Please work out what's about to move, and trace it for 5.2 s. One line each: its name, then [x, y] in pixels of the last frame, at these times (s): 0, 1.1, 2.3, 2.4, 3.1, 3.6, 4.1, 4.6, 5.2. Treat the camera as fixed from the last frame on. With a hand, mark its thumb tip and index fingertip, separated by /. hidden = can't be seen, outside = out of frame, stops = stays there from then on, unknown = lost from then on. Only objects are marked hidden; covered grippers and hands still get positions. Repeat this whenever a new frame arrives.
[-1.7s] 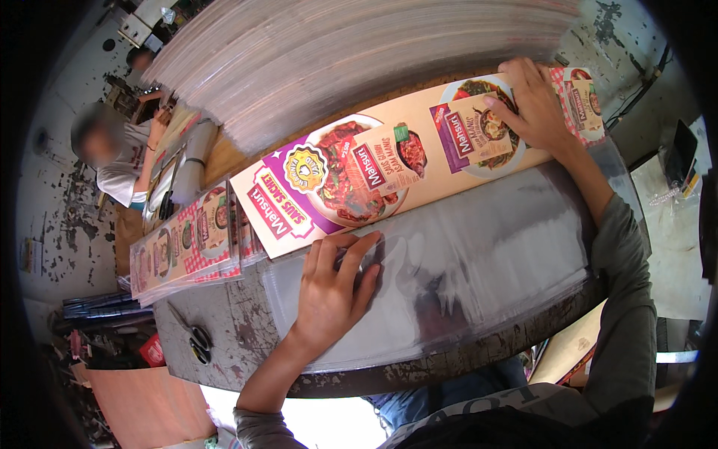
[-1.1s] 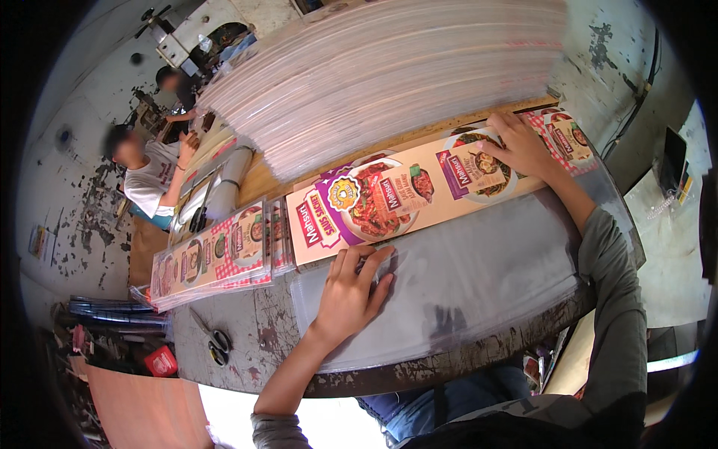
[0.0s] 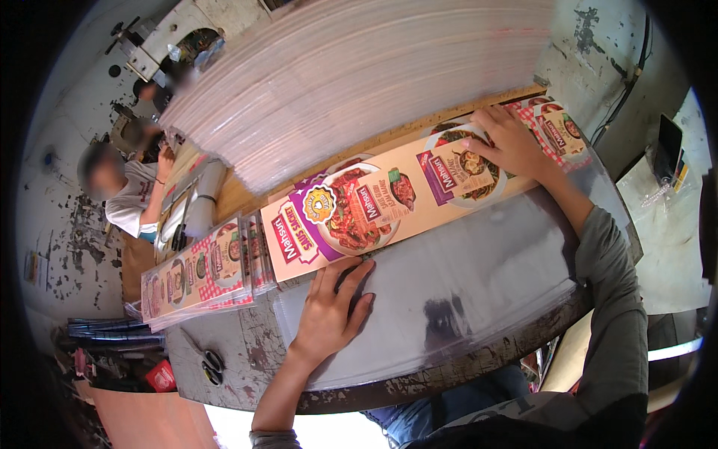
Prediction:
printed Mahsuri cardboard strip: [420, 184] [419, 182] [419, 182] [419, 182] [419, 182] [419, 182] [418, 183] [419, 183] [363, 142]
right hand: [467, 145]/[476, 126] [464, 145]/[475, 125] [465, 142]/[476, 123] [467, 141]/[477, 122] [467, 141]/[477, 123] [466, 140]/[477, 123] [464, 141]/[475, 122] [481, 138]/[494, 106] [452, 87]/[482, 62]

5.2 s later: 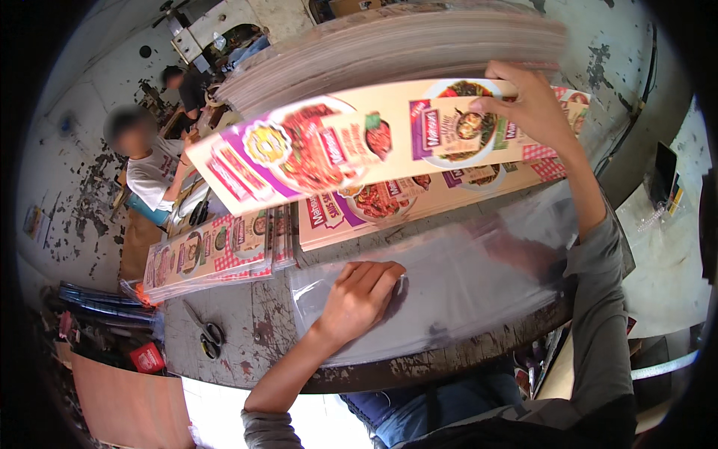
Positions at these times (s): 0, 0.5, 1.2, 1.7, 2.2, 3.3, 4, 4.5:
printed Mahsuri cardboard strip: [404, 132] [251, 226] [454, 192] [465, 195] [472, 195] [468, 199] [470, 203] [468, 209]
clear plastic sleeve: [454, 281] [465, 296] [457, 292] [447, 294] [438, 291] [452, 295] [454, 295] [457, 293]
left hand: [389, 283]/[399, 271] [386, 285]/[399, 268] [373, 281]/[369, 264] [309, 276]/[304, 269] [308, 277]/[302, 258] [305, 271]/[297, 259] [307, 271]/[299, 258] [308, 270]/[303, 251]
right hand: [471, 104]/[496, 87] [300, 189]/[334, 152] [506, 161]/[524, 154] [511, 157]/[528, 156] [512, 154]/[530, 157] [509, 156]/[526, 155] [509, 162]/[527, 161] [506, 173]/[520, 168]

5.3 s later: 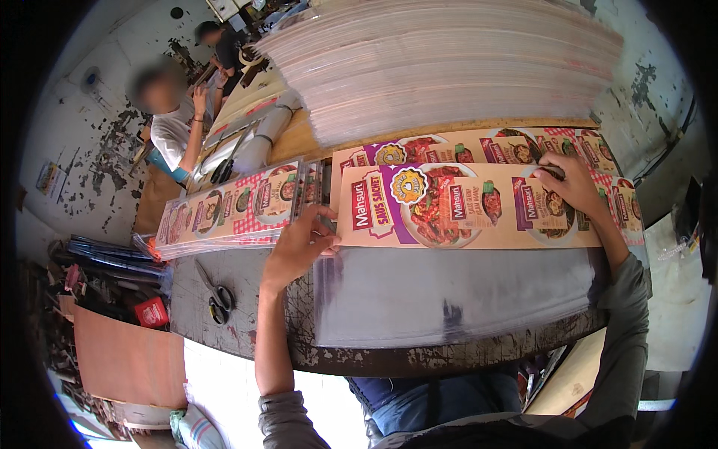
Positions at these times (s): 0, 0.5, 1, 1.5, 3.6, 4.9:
printed Mahsuri cardboard strip: [507, 204] [513, 204] [513, 197] [510, 203] [506, 226] [502, 229]
clear plastic sleeve: [477, 292] [476, 293] [475, 289] [480, 290] [493, 282] [493, 282]
left hand: [332, 237]/[331, 218] [328, 232]/[333, 213] [323, 215]/[326, 194] [327, 233]/[331, 203] [406, 256]/[395, 205] [394, 251]/[387, 207]
right hand: [536, 173]/[543, 169] [539, 175]/[545, 170] [534, 171]/[540, 163] [529, 177]/[525, 165] [524, 189]/[524, 183] outside/[602, 429]

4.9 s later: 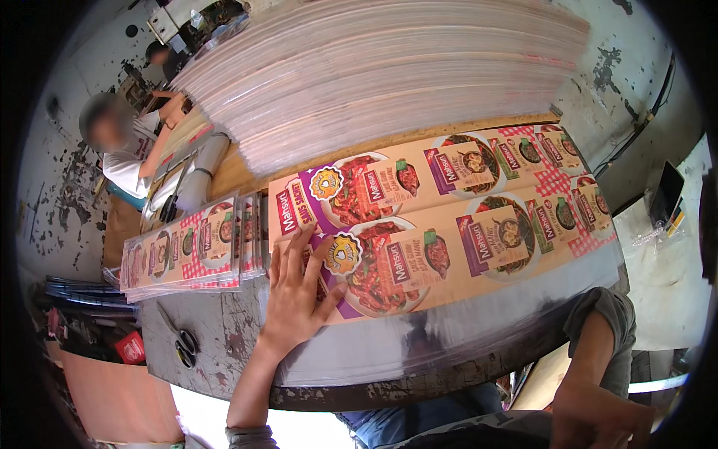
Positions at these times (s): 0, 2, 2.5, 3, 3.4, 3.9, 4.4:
left hand: [341, 284]/[328, 239] [340, 288]/[327, 239] [343, 288]/[329, 239] [345, 287]/[330, 240] [344, 283]/[327, 243] [335, 281]/[317, 254] [336, 278]/[317, 253]

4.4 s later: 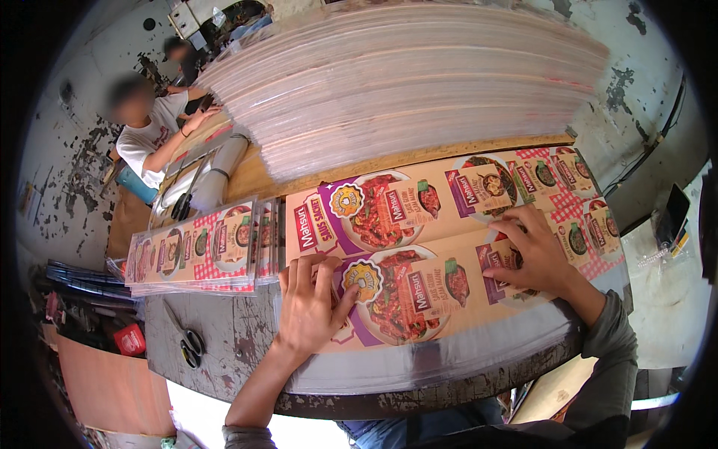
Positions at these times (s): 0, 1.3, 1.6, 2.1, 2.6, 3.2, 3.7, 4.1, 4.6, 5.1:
printed Mahsuri cardboard strip: [475, 280] [481, 288] [480, 292] [475, 289] [472, 288] [473, 295] stops
left hand: [353, 287]/[336, 262] [353, 289]/[335, 273] [347, 285]/[330, 275] [338, 279]/[325, 272] [336, 273]/[325, 269] [339, 271]/[325, 266] [338, 277]/[325, 270] [335, 279]/[327, 270] [331, 282]/[324, 277] [333, 276]/[325, 271]
right hand: [489, 275]/[494, 225] [500, 279]/[500, 240] [503, 274]/[501, 239] [533, 248]/[544, 234] [533, 235]/[538, 228] [531, 235]/[538, 228] [526, 244]/[537, 233] stops

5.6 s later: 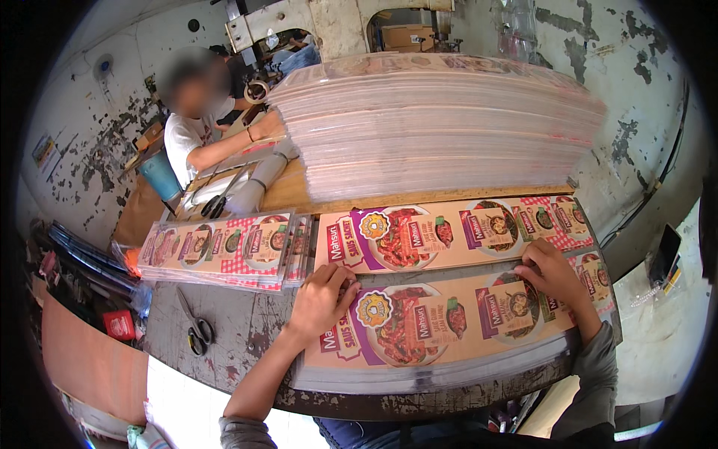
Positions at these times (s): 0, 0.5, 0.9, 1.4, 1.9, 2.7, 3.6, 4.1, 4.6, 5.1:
left hand: [355, 286]/[348, 281] [353, 290]/[346, 284] [353, 291]/[346, 283] [352, 285]/[346, 279] [352, 284]/[345, 278] [344, 282]/[334, 279] [343, 286]/[333, 277] [346, 289]/[336, 281] stops

